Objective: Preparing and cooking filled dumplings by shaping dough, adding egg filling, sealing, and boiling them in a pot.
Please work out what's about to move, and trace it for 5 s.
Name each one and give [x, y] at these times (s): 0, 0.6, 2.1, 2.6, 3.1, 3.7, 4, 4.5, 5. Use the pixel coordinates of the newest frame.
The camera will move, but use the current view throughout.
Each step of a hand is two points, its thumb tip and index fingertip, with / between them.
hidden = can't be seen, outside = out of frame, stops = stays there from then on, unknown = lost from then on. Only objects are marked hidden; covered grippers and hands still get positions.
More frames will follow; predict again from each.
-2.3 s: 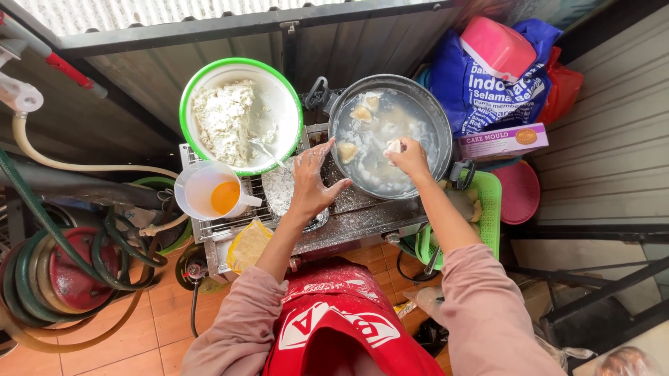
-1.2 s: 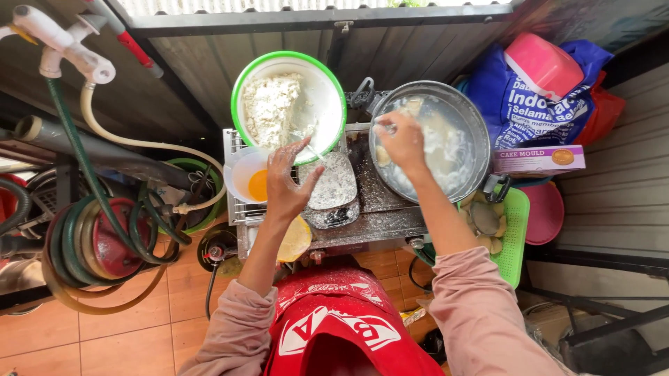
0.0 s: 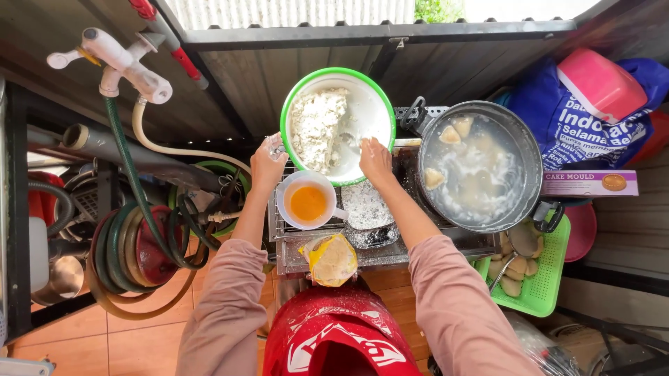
metal tablespoon: [356, 145] [348, 166] [362, 152] [348, 170] [357, 160] [346, 170] [351, 168] [389, 197] [401, 220]
small lump of white dough: hidden hidden hidden hidden [345, 159] [330, 167] [333, 164] [370, 185] [383, 198]
left hand: [285, 157]/[279, 136] [291, 160]/[274, 129] [291, 161]/[277, 137] [292, 160]/[278, 138] [292, 159]/[278, 140] [291, 159]/[278, 141] [289, 157]/[267, 131] [337, 201]/[343, 179] [374, 238]/[387, 200]
right hand: [367, 153]/[363, 152] [364, 167]/[356, 168] [376, 159]/[372, 160] [362, 174]/[357, 174] [370, 165]/[363, 165] [356, 172]/[352, 171] [364, 173]/[360, 170] [405, 204]/[395, 197] [412, 225]/[404, 221]

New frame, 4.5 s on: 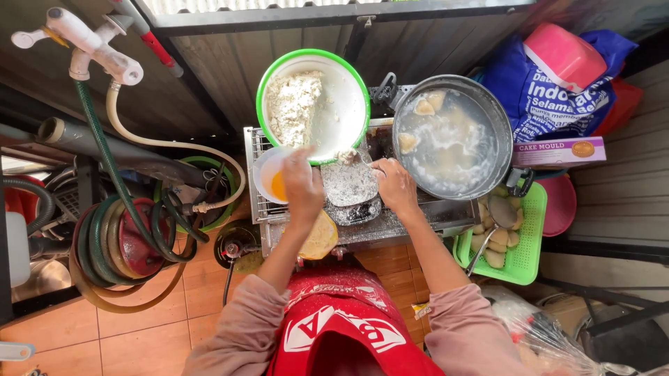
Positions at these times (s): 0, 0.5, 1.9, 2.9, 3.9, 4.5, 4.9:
metal tablespoon: [363, 164] [375, 185] [373, 186] [376, 176] [373, 181] [379, 186] [375, 194]
small lump of white dough: [347, 158] [360, 171] [356, 173] [358, 171] [351, 174] stops
left hand: [311, 169]/[315, 147] [354, 210]/[363, 170] [351, 215]/[349, 179] [344, 201]/[353, 170] [348, 203]/[364, 177] [349, 199]/[360, 177] [358, 202]/[358, 180]
right hand: [380, 173]/[371, 167] [389, 194]/[382, 191] [385, 201]/[378, 193] [389, 188]/[385, 180] [385, 189]/[382, 185] [391, 197]/[389, 194] [388, 199]/[386, 197]

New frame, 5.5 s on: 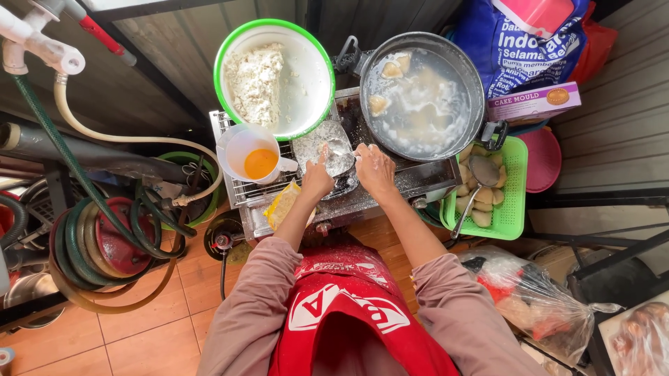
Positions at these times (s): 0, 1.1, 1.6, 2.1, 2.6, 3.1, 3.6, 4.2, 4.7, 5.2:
metal tablespoon: [346, 153] [319, 107] [291, 95] [289, 98] [296, 114] [341, 147] [351, 152] [351, 148] [346, 136] [317, 102]
left hand: [326, 181]/[325, 150] [298, 163]/[298, 135] [234, 139]/[214, 109] [233, 143]/[211, 114] [254, 145]/[240, 114] [320, 167]/[332, 144] [324, 170]/[332, 149] [327, 176]/[323, 157] [317, 167]/[324, 135] [295, 146]/[304, 118]
right hand: [362, 160]/[359, 158] [338, 117]/[332, 113] [311, 102]/[307, 102] [309, 103]/[306, 106] [321, 116]/[314, 116] [355, 146]/[353, 145] [365, 158]/[365, 157] [365, 155]/[365, 155] [362, 141]/[359, 140] [340, 110]/[338, 109]

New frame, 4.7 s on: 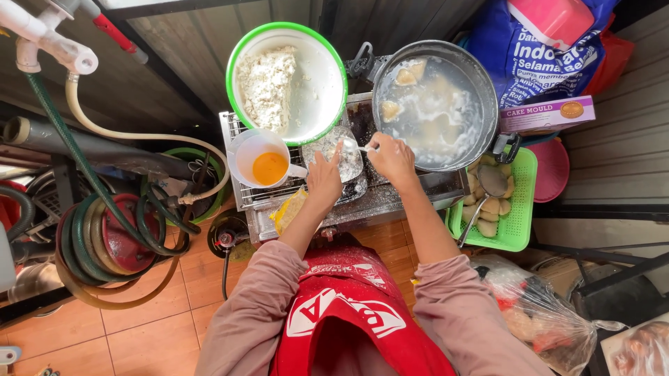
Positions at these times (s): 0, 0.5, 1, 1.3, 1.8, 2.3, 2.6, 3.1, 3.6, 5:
metal tablespoon: [358, 147] [332, 114] [309, 117] stops
left hand: [327, 177]/[336, 145] [306, 156]/[317, 128] [270, 143]/[261, 144] [243, 155]/[235, 148] [244, 176]/[220, 155] [247, 179]/[216, 155] stops
right hand: [373, 152]/[370, 151] [353, 122]/[351, 120] [326, 123]/[319, 118] [327, 125]/[322, 120] [302, 224]/[298, 221] [294, 216]/[295, 214] [291, 215]/[288, 207] [358, 182]/[368, 185] [341, 189]/[358, 192] [362, 166]/[362, 159]

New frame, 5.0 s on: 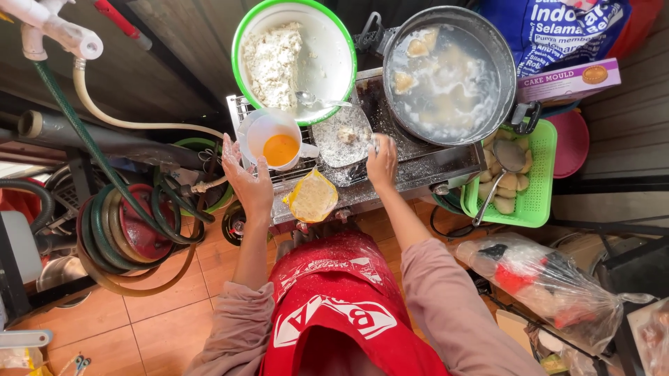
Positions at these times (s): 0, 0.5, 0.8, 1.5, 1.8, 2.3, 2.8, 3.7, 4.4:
left hand: [261, 161]/[225, 136] [255, 157]/[215, 135] [255, 156]/[214, 134] [254, 154]/[211, 132] [253, 154]/[209, 132] [250, 157]/[208, 135] [296, 143]/[277, 119] [337, 117]/[340, 117] [336, 117]/[344, 116]
right hand: [372, 146]/[372, 138] [358, 130]/[354, 123] [348, 144]/[342, 129] [344, 149]/[331, 135] [344, 147]/[340, 125] [345, 146]/[336, 140] [353, 133]/[347, 126] [345, 120]/[344, 109] [347, 116]/[343, 112]

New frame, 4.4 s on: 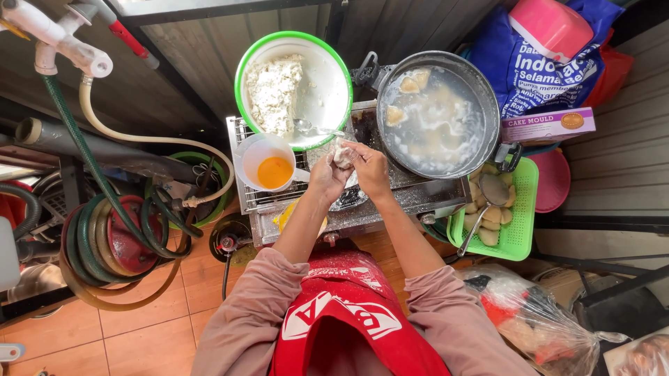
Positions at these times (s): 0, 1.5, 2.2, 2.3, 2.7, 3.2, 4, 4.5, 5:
small lump of white dough: [343, 157] [341, 144] [331, 154] [333, 155] [333, 162] [334, 160] [337, 162] [340, 164] [333, 169]
left hand: [334, 147]/[342, 147] [317, 137]/[333, 131] [325, 141]/[316, 125] [323, 142]/[313, 129] [327, 150]/[316, 133] [325, 148]/[334, 142] [329, 149]/[337, 145] [336, 144]/[348, 141] [320, 146]/[330, 132]
right hand: [345, 149]/[341, 145] [343, 143]/[340, 131] [330, 153]/[325, 143] [334, 152]/[325, 143] [331, 159]/[327, 148] [333, 163]/[329, 141] [328, 163]/[329, 147] [337, 151]/[324, 130] [329, 161]/[322, 142]

